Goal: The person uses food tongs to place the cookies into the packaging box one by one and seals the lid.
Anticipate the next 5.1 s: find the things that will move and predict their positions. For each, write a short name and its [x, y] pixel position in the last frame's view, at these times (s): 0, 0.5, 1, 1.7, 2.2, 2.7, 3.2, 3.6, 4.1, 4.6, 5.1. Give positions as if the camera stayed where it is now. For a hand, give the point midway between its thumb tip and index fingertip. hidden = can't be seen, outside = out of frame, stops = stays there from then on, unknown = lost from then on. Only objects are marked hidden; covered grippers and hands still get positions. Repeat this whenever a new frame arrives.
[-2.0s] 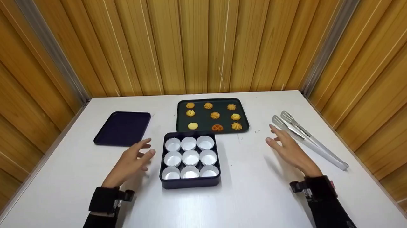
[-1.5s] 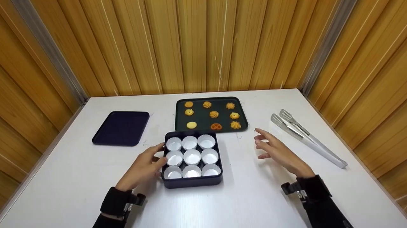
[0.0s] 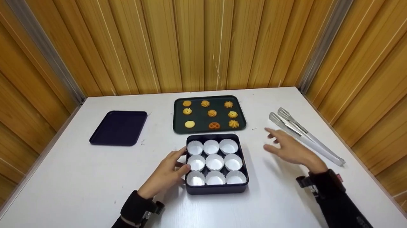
metal food tongs: [307, 136] [306, 135] [287, 121] [268, 125] [268, 125] [268, 125] [265, 124] [242, 141] [236, 144] [236, 143] [264, 115]
golden star-shaped cookie: [233, 124] [233, 124] [233, 124] [233, 124] [234, 123] [234, 122] [225, 118] [198, 140] [195, 146] [196, 150] [196, 150]
right hand: [268, 139] [309, 138] [288, 123] [268, 130] [269, 130] [270, 133] [265, 132] [242, 144] [235, 148] [236, 147] [265, 122]

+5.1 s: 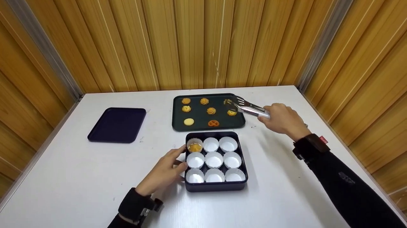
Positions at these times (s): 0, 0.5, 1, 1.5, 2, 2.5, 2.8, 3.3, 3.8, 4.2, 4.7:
metal food tongs: [263, 113] [261, 117] [262, 118] [261, 124] [253, 142] [253, 143] [261, 115] [254, 110] [252, 109] [262, 111] [265, 113]
yellow ring-swirl cookie: [232, 113] [232, 113] [233, 112] [218, 118] [211, 142] [211, 148] stops
golden star-shaped cookie: [228, 102] [228, 102] [228, 102] [228, 102] [228, 102] [228, 102] [228, 102] [228, 102] [228, 103] [233, 114] [233, 117]
right hand: [265, 120] [264, 124] [263, 123] [258, 130] [251, 147] [252, 147] [258, 122] [257, 116] [255, 115] [263, 117] [265, 120]

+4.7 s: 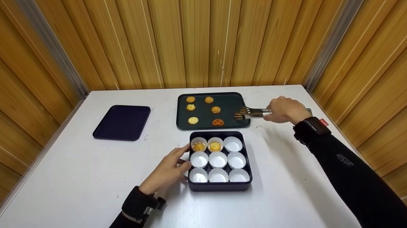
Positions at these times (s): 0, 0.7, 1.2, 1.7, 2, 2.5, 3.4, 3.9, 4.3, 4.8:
metal food tongs: [271, 113] [273, 112] [270, 114] [271, 114] [276, 111] [279, 131] [269, 137] [277, 130] [264, 117] [256, 119]
golden star-shaped cookie: [238, 116] [237, 117] [237, 116] [237, 115] [239, 111] [232, 137] [230, 145] stops
right hand: [271, 120] [272, 117] [271, 121] [273, 122] [273, 116] [280, 139] [270, 142] [276, 137] [264, 125] [254, 124]

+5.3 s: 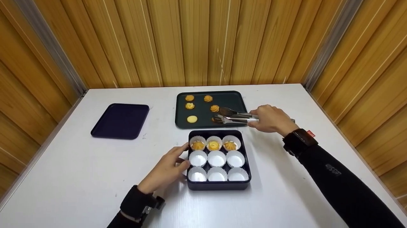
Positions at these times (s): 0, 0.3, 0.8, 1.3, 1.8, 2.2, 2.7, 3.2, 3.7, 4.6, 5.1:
metal food tongs: [254, 118] [252, 118] [255, 116] [249, 119] [247, 119] [246, 120] [249, 121] [251, 121] [251, 130] [241, 151] [245, 139]
brown pretzel-shaped cookie: [216, 120] [216, 118] [213, 121] [213, 121] [213, 121] [214, 119] [217, 119] [216, 117] [207, 126] [198, 156] [198, 160]
right hand: [252, 122] [251, 122] [255, 123] [248, 122] [245, 122] [248, 126] [249, 124] [250, 126] [249, 136] [240, 155] [245, 142]

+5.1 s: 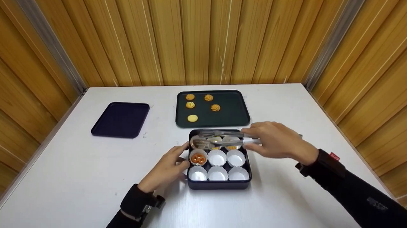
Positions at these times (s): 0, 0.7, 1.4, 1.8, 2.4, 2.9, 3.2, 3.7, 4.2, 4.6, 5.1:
metal food tongs: [246, 138] [247, 114] [247, 111] [248, 111] [259, 111] [264, 147] [262, 149] [262, 148] [245, 113] [227, 118] [224, 116]
golden swirl cookie: [216, 108] [216, 108] [218, 110] [219, 111] [221, 110] [219, 153] [217, 156] [216, 159] stops
right hand: [246, 142] [248, 121] [250, 117] [252, 117] [257, 119] [265, 154] [264, 157] [264, 155] [243, 117] [227, 120] [226, 122]

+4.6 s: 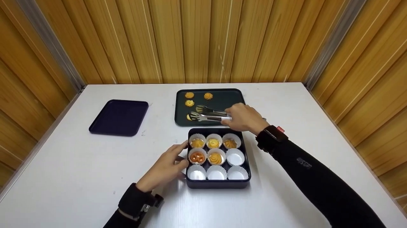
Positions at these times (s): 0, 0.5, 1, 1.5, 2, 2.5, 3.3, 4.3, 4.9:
metal food tongs: [227, 117] [224, 115] [228, 112] [245, 109] [281, 123] [283, 142] [284, 132] [235, 106] [239, 106]
pale round flat cookie: [190, 117] [190, 117] [200, 116] [213, 112] [231, 129] [234, 153] [234, 160] stops
right hand: [227, 119] [225, 121] [230, 115] [248, 116] [280, 131] [282, 151] [278, 140] [238, 107] [241, 108]

